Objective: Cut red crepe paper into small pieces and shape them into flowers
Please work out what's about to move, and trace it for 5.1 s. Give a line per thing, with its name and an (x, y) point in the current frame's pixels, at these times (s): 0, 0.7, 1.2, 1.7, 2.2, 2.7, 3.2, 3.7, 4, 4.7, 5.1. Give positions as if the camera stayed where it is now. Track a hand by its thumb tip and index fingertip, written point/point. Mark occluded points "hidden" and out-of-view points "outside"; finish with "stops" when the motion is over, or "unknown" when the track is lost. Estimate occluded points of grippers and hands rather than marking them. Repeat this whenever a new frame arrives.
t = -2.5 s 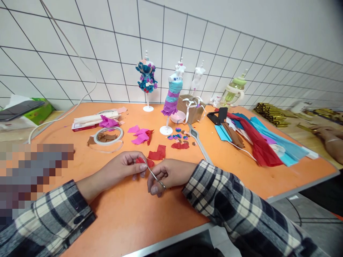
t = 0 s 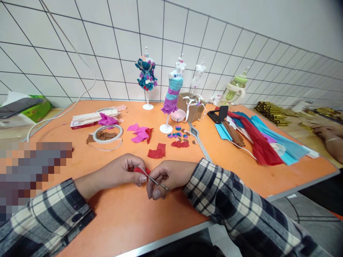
small metal scissors: (154, 181) (153, 181) (153, 179) (155, 179) (157, 177) (155, 180) (154, 180) (156, 178) (163, 150) (168, 141) (166, 142)
small red crepe paper piece: (141, 171) (142, 172) (141, 172) (142, 172) (142, 173) (142, 172) (142, 173) (142, 172) (143, 157) (138, 154) (140, 157)
left hand: (148, 182)/(140, 182) (149, 184)/(141, 184) (149, 185)/(142, 185) (149, 183)/(143, 185) (150, 183)/(142, 186) (149, 182)/(141, 183) (149, 184)/(141, 185) (150, 180)/(143, 183) (149, 162)/(146, 167) (147, 156)/(150, 143) (151, 160)/(148, 140)
right hand: (152, 209)/(150, 197) (151, 208)/(150, 197) (150, 204)/(150, 197) (149, 200)/(150, 196) (151, 188)/(151, 200) (151, 199)/(153, 201) (151, 203)/(152, 199) (150, 200)/(150, 196) (146, 166)/(156, 156) (162, 149)/(166, 146) (158, 149)/(163, 147)

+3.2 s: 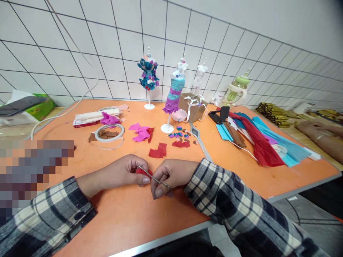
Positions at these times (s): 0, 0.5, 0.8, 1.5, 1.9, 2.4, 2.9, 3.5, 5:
small metal scissors: (155, 179) (157, 177) (164, 149) (169, 140) (167, 141) (160, 156) (173, 136) (158, 163) (156, 177)
small red crepe paper piece: (143, 172) (143, 172) (144, 156) (140, 153) (142, 156) (144, 162) (153, 151) (143, 150) (144, 167)
left hand: (150, 183)/(142, 184) (151, 180)/(144, 182) (150, 162)/(147, 167) (149, 155)/(151, 143) (152, 160)/(149, 139) (153, 168)/(148, 141) (151, 154)/(150, 144) (146, 151)/(143, 135) (152, 175)/(146, 178)
right hand: (152, 202)/(153, 198) (151, 199)/(151, 195) (148, 165)/(157, 155) (164, 149)/(167, 146) (159, 149)/(164, 147) (147, 164)/(148, 154) (161, 144)/(160, 137) (149, 175)/(145, 181) (156, 195)/(143, 207)

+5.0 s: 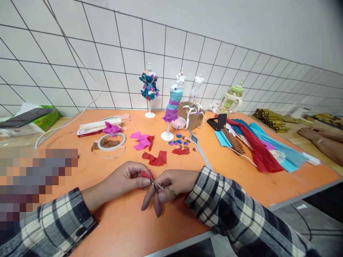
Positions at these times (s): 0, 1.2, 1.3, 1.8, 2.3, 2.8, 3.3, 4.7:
left hand: (153, 183)/(147, 186) (152, 184)/(145, 188) (152, 185)/(145, 188) (152, 188)/(143, 190) stops
right hand: (157, 203)/(145, 216) (154, 207)/(150, 207) (155, 208)/(151, 207) (150, 209)/(149, 208) (149, 209)/(151, 209) (148, 209)/(150, 209) (147, 207)/(150, 210) (153, 198)/(151, 210)

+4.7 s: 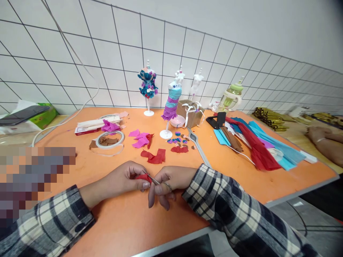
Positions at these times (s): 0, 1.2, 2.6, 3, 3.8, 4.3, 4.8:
small metal scissors: (159, 184) (161, 179) (159, 183) (162, 156) (166, 150) (169, 143) (164, 154)
small red crepe paper piece: (144, 178) (145, 172) (144, 178) (146, 162) (147, 163) (145, 159) (148, 158)
notched red crepe paper piece: (158, 156) (158, 156) (158, 156) (157, 158) (157, 160) (160, 160) (159, 166)
left hand: (151, 187)/(145, 190) (152, 178)/(156, 171) (152, 178)/(147, 182) (152, 166)/(150, 163) (153, 166)/(149, 147) (148, 156)/(143, 144) (148, 157)/(144, 146)
right hand: (151, 195)/(150, 207) (155, 186)/(154, 202) (151, 196)/(152, 200) (149, 171)/(152, 168) (156, 159)/(155, 151) (161, 150)/(163, 143) (153, 163)/(161, 158)

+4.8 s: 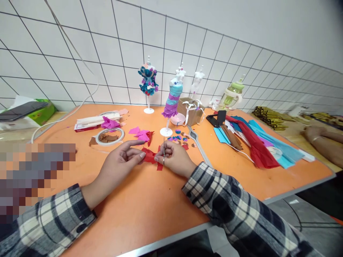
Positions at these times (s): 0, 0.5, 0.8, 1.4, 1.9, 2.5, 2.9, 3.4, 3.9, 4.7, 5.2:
small metal scissors: (164, 151) (170, 143) (188, 135) (210, 143) (210, 147) (205, 143) (205, 144) (190, 162) (183, 163) hidden hidden
white tape roll: (110, 136) (110, 136) (110, 136) (110, 136) (110, 136) (110, 136) (110, 136) (110, 136) (110, 136) (108, 137) (99, 128)
small red crepe paper piece: (148, 155) (150, 152) (148, 139) (144, 144) (144, 144) (144, 144) (144, 144) (144, 144) (141, 137) stops
notched red crepe paper piece: (159, 163) (156, 145) (156, 145) (156, 145) (156, 145) (156, 145) (156, 145) (156, 145) (156, 145) (151, 142) (155, 140)
left hand: (148, 154)/(144, 144) (154, 173)/(161, 163) (153, 168)/(156, 151) (146, 161)/(150, 158) (148, 163)/(153, 162) (136, 146)/(138, 144) (133, 147)/(133, 146) (131, 143)/(132, 143) (145, 161)/(148, 148) (117, 145)/(112, 144) (95, 124)/(99, 121)
right hand: (153, 160)/(161, 155) (163, 152)/(166, 150) (176, 142)/(184, 137) (205, 153)/(209, 145) (202, 152)/(212, 147) (202, 151)/(209, 148) (202, 151)/(209, 149) (191, 173)/(196, 166) (184, 152)/(184, 150) (157, 145)/(154, 141) (157, 150)/(155, 149)

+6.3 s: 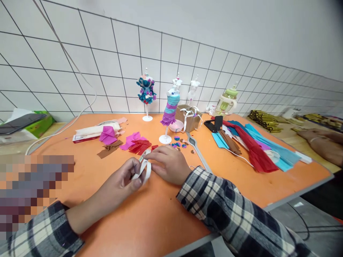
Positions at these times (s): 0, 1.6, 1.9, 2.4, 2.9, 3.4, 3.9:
white tape roll: (143, 165) (139, 163) (143, 161) (134, 153) (137, 158) (136, 153) (134, 155)
left hand: (145, 174)/(137, 178) (145, 174)/(149, 154) (144, 172)/(147, 164) (142, 169)/(142, 165) (140, 165)/(143, 161) (137, 170)/(145, 162) (139, 165)/(142, 161)
right hand: (148, 164)/(143, 159) (147, 170)/(147, 171) (154, 160)/(153, 162) (157, 160)/(161, 164) (153, 162)/(145, 155) (152, 167)/(152, 171) (157, 160)/(152, 152)

